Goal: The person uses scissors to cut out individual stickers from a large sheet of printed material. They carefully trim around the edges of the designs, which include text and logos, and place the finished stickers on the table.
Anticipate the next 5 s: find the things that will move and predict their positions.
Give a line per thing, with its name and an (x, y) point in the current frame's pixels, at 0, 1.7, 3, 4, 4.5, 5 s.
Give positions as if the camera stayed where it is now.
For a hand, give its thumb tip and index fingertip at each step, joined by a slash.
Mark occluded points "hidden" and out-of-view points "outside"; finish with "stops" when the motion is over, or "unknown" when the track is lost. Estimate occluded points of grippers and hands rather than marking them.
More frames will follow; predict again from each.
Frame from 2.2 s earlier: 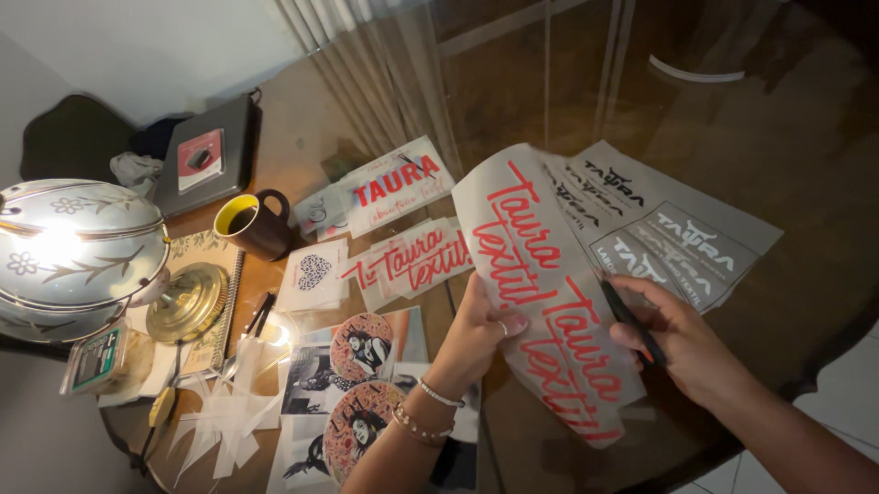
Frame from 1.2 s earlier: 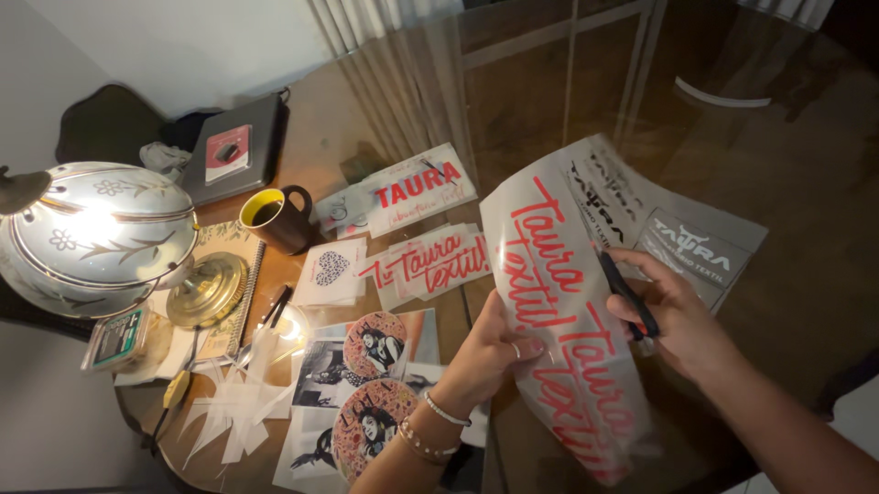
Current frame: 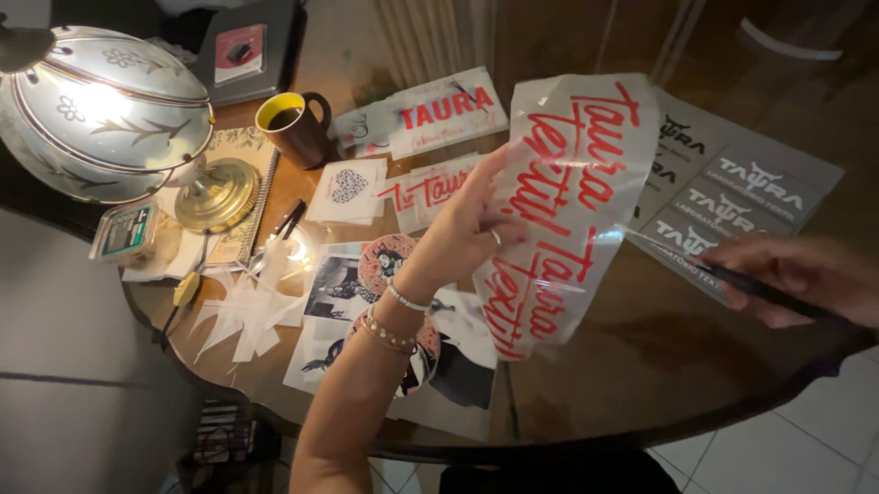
red Taura textil! sticker: (533, 295) (500, 284) (499, 287) (588, 281) (619, 288) (622, 302)
red Taura textil! sticker: (580, 154) (621, 210) (620, 234) (699, 182) (706, 182) (673, 190)
left hand: (514, 234)/(521, 150) (549, 211)/(654, 160) (555, 236)/(670, 166) (577, 214)/(646, 166) (593, 227)/(658, 171) (562, 216)/(629, 174)

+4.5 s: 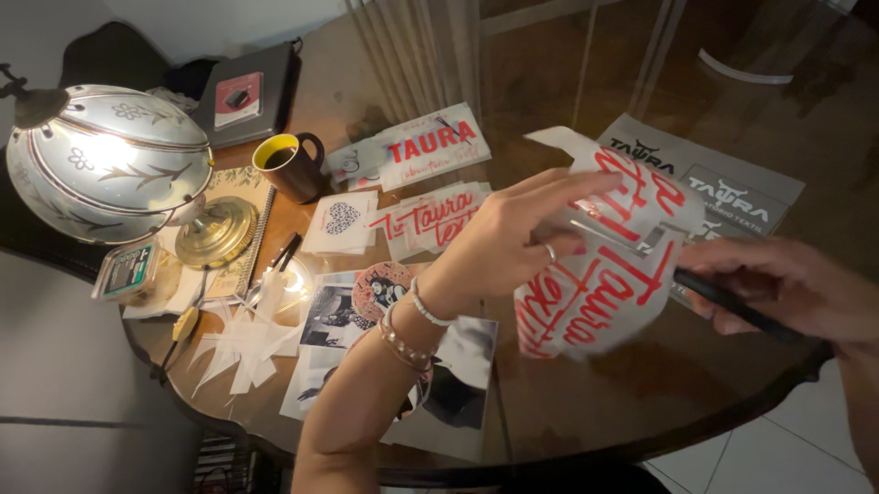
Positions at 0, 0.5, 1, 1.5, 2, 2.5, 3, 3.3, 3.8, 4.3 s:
black-handled scissors: (687, 279) (687, 269) (680, 263) (727, 232) (711, 268) (710, 257) (677, 317) (693, 233) (674, 206) (618, 318)
red Taura textil! sticker: (593, 295) (599, 309) (591, 302) (543, 259) (591, 274) (574, 219) (576, 225) (606, 303) (515, 218) (479, 203)
red Taura textil! sticker: (632, 188) (614, 198) (613, 179) (508, 202) stops
left hand: (567, 239)/(617, 184) (538, 230)/(594, 189) (547, 225)/(593, 186) (508, 255)/(508, 224) (522, 262)/(545, 228) (507, 253)/(517, 241) (508, 266)/(515, 246) (512, 277)/(539, 242) (482, 261)/(494, 258) (465, 257)/(474, 246)
right hand: (719, 329)/(674, 267) (717, 316)/(676, 256) (703, 293)/(670, 263) (719, 278)/(716, 243) (693, 301)/(700, 268) (630, 277)/(690, 241) (649, 295)/(670, 267) (639, 277)/(680, 235) (655, 232)/(679, 188) (634, 375)/(620, 310)

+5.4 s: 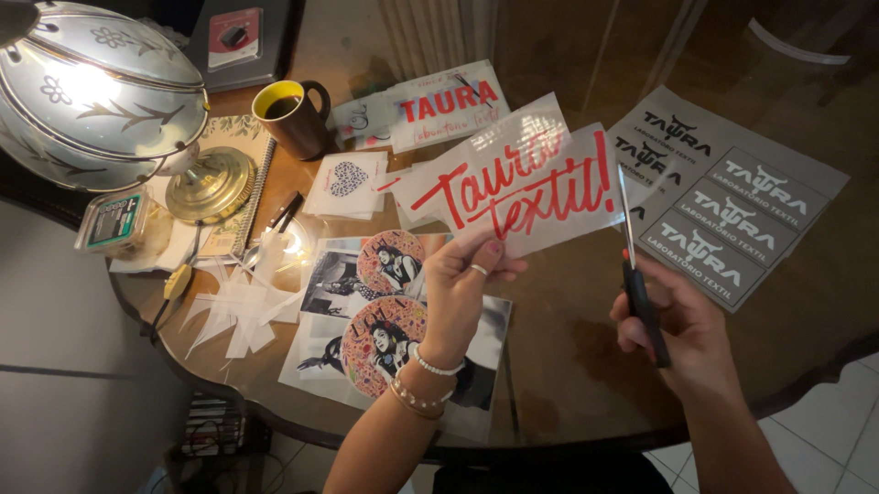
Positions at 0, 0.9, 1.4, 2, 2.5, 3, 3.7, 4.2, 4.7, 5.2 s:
black-handled scissors: (633, 274) (642, 270) (644, 274) (647, 278) (706, 321) (727, 320) (724, 302) (726, 300) (738, 192) (637, 163)
red Taura textil! sticker: (515, 185) (532, 196) (529, 198) (531, 200) (513, 188) (506, 183) (525, 226) (528, 227) (549, 198) (533, 201)
left hand: (498, 244)/(508, 230) (506, 253)/(518, 240) (503, 253)/(514, 239) (501, 253)/(512, 242) (467, 227)/(483, 214) (449, 223)/(471, 217) (455, 244)/(481, 228) (457, 244)/(481, 226) (501, 243)/(512, 232) (454, 204)/(477, 207)
right hand: (626, 327)/(633, 259) (635, 320)/(640, 247) (639, 323)/(645, 256) (640, 331)/(650, 265) (742, 356)/(698, 305) (756, 334)/(707, 302) (762, 329)/(707, 288) (765, 341)/(707, 287) (721, 209)/(698, 204) (598, 206)/(621, 165)

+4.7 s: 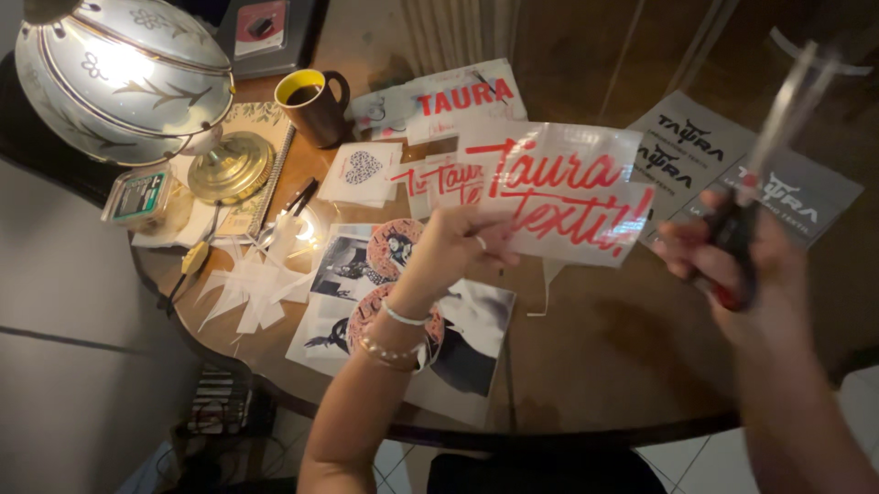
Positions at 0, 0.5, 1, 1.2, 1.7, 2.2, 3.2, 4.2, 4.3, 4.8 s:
black-handled scissors: (750, 192) (650, 160) (737, 141) (708, 148) (768, 139) (771, 136) (814, 146) (793, 141) (793, 142) (781, 143)
red Taura textil! sticker: (560, 189) (540, 191) (419, 112) (462, 150) (465, 178) (455, 193) stops
red Taura textil! sticker: hidden (544, 136) (544, 136) (544, 136) (544, 136) (578, 158) (509, 169) (486, 176) stops
left hand: (511, 232)/(522, 222) (466, 193)/(489, 197) (394, 156)/(395, 158) (420, 172)/(423, 172) (482, 165)/(470, 137) (529, 184)/(548, 151) (493, 184)/(503, 189) (521, 218)/(532, 221) (523, 226)/(534, 235) (553, 285)/(547, 227)
right hand: (731, 209)/(709, 203) (609, 201)/(634, 162) (691, 181)/(719, 150) (667, 189)/(711, 146) (709, 183)/(748, 148) (704, 179)/(755, 141) (748, 179)/(801, 138) (734, 179)/(782, 139) (732, 181)/(780, 138) (718, 175)/(772, 143)

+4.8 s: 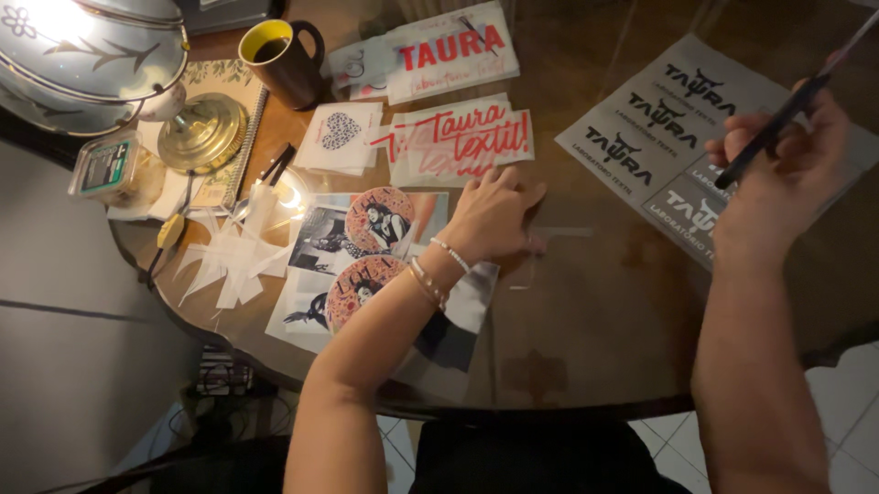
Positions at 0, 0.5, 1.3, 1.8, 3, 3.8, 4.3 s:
black-handled scissors: (812, 88) (796, 90) (778, 94) hidden (769, 109) (748, 104) (742, 101)
thin translucent L-shaped offcut: (543, 233) (548, 235) (558, 232) hidden (243, 318) stops
left hand: (547, 251)/(543, 188) (537, 249)/(534, 237) (537, 258)/(538, 252) (432, 213)/(438, 222) (501, 282)/(529, 261) (472, 268)/(484, 263) (477, 261)/(509, 243)
right hand: (734, 128)/(801, 88) (725, 131)/(784, 91) (715, 133)/(770, 88) (685, 126)/(686, 118) (716, 136)/(739, 121) (691, 138)/(735, 94) (686, 143)/(724, 104)

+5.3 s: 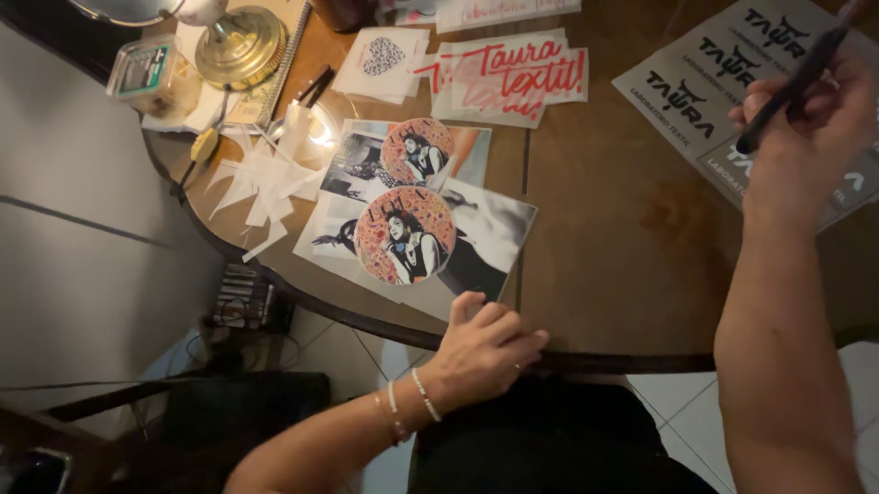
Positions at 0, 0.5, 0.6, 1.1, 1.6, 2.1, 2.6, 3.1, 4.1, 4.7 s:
black-handled scissors: (831, 41) outside outside outside outside outside (839, 349) (690, 407) (692, 410) (665, 439)
sheet of black and white TAURA logos: (765, 99) (765, 99) (765, 99) (765, 99) (825, 105) (758, 157) (655, 173) (631, 211) (636, 199) (642, 213)
left hand: (536, 352)/(543, 339) (331, 193)/(338, 202) (272, 168)/(272, 171) (500, 92)/(504, 86) (718, 93)/(694, 44) (621, 173)/(641, 125) (520, 225)/(532, 170) (544, 257)/(531, 195) (573, 268)/(604, 246) (566, 306)/(602, 284)

